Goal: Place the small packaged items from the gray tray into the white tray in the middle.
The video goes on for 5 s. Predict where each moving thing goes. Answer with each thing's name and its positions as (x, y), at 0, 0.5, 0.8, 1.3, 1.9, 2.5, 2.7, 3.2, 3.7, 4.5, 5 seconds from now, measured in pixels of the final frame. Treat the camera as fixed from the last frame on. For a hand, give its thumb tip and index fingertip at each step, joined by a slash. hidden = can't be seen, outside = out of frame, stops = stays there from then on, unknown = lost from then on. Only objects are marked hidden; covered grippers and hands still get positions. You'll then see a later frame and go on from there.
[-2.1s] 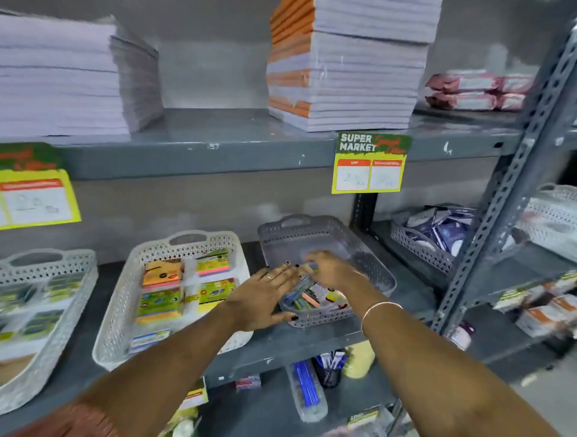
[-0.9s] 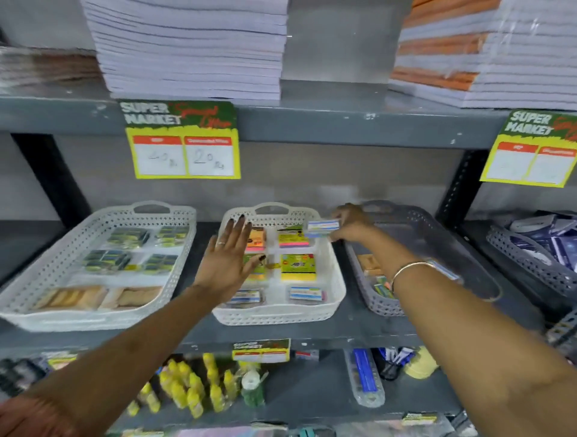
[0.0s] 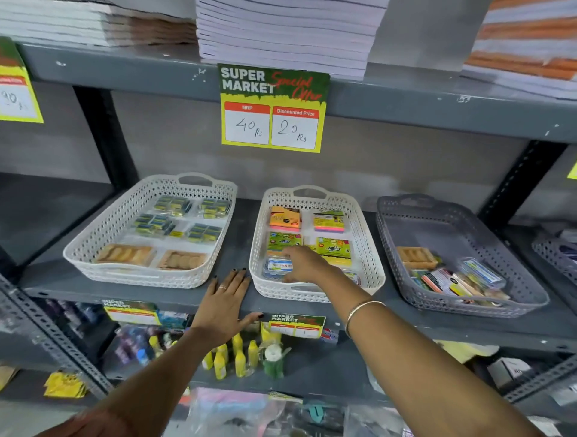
clear plastic box with blue-white label: (482, 273) (482, 273) (482, 273) (471, 266) (449, 242) (341, 266) (339, 268) (343, 270) stops
sticky note pack with white, black and pink label: (446, 283) (446, 283) (446, 283) (446, 283) (446, 283) (446, 283) (446, 283) (446, 283) (433, 281) (432, 263) (358, 223)
left hand: (262, 310)/(248, 270) (271, 274)/(253, 238) (372, 268)/(367, 227) (435, 297)/(444, 267) (420, 283)/(422, 254) (323, 272)/(305, 253) (319, 270)/(304, 252) (318, 270)/(305, 248) (406, 290)/(401, 255) (416, 289)/(415, 257) (274, 242)/(254, 220)
right hand: (284, 280)/(285, 256) (302, 235)/(309, 225) (403, 222)/(405, 219) (466, 270)/(485, 260) (446, 250)/(459, 241) (341, 273)/(340, 258) (343, 281)/(339, 257) (341, 276)/(339, 246) (435, 285)/(443, 267) (425, 276)/(445, 249) (348, 241)/(362, 209)

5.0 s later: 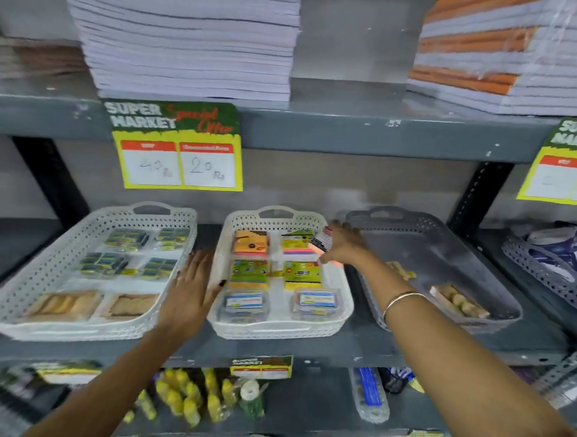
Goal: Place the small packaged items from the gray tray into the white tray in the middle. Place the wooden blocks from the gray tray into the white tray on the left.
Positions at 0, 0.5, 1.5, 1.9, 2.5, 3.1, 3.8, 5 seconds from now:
sticky note pack with white, black and pink label: (323, 244) (290, 271) (294, 272) stops
orange-tan box of wooden pieces: (399, 270) (399, 270) (399, 270) (376, 272) (379, 256) (167, 231) (115, 298) (123, 298)
left hand: (223, 280)/(207, 253) (216, 351)/(204, 306) (332, 293)/(324, 252) (374, 318)/(376, 279) (371, 310)/(369, 274) (98, 303)/(100, 259) outside/(63, 279) (356, 326)/(354, 277)
right hand: (314, 265)/(326, 228) (292, 294)/(292, 251) (375, 237)/(368, 232) (381, 282)/(376, 262) (380, 263)/(380, 242) (177, 240)/(193, 225) (121, 312)/(129, 280) (393, 294)/(406, 279)

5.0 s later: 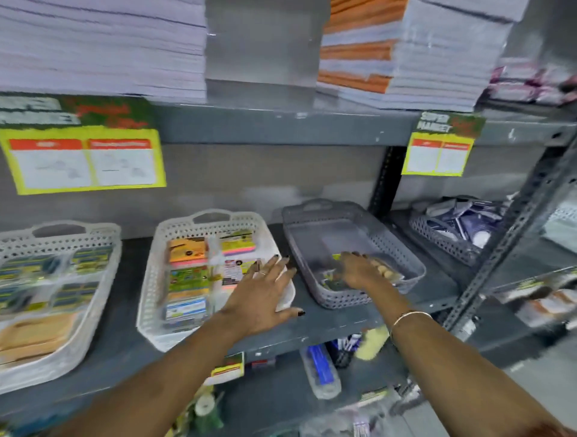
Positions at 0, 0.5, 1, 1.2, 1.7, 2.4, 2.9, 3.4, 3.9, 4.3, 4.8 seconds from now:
clear pack of green-blue small items: (332, 278) (328, 279) (334, 262) (305, 235) (89, 253) (73, 290) (66, 291) (74, 291) stops
tan box of round wooden pieces: (387, 270) (387, 270) (387, 270) (387, 270) (387, 270) (387, 270) (387, 270) (387, 270) (377, 270) (370, 271) (320, 230)
left hand: (303, 308)/(296, 264) (314, 312)/(305, 270) (304, 298)/(293, 257) (232, 280)/(215, 242) outside outside outside (114, 321)/(118, 272) (318, 307)/(312, 267) (320, 312)/(311, 267) (290, 306)/(281, 262)
right hand: (332, 274)/(341, 259) (334, 283)/(338, 275) (324, 261)/(336, 254) (293, 239)/(307, 229) (80, 270)/(106, 245) (73, 310)/(81, 270) (62, 310)/(78, 267) (193, 238)/(199, 224) (352, 261)/(357, 245) (373, 268)/(377, 258) (316, 230)/(325, 216)

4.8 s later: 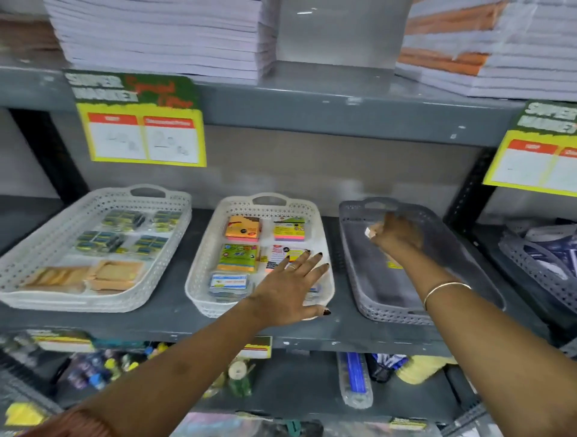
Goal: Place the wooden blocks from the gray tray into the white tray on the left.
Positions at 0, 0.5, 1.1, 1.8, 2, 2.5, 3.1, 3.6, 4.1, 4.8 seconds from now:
clear plastic box with blue-white label: (313, 289) (313, 289) (313, 289) (313, 289) (313, 289) (313, 289) (313, 289) (313, 289) (300, 286) (283, 283)
tan box of round wooden pieces: (375, 232) (175, 209) (48, 273) (51, 270) (68, 271) (49, 270) stops
left hand: (322, 305)/(322, 258) (93, 273)/(96, 232) (20, 285)/(31, 248) (57, 278)/(67, 236) (61, 288)/(86, 255) (79, 260)/(92, 225) (92, 256)/(116, 230) (117, 240)/(128, 208) (233, 290)/(243, 250) (236, 275)/(237, 272)
right hand: (370, 231)/(384, 218) (172, 208)/(185, 197) (47, 276)/(57, 264) (89, 275)/(103, 239) (116, 294)/(121, 255) (111, 266)/(130, 235) (153, 263)/(158, 235) (155, 226)/(168, 201) (271, 282)/(276, 263) (289, 289)/(274, 268)

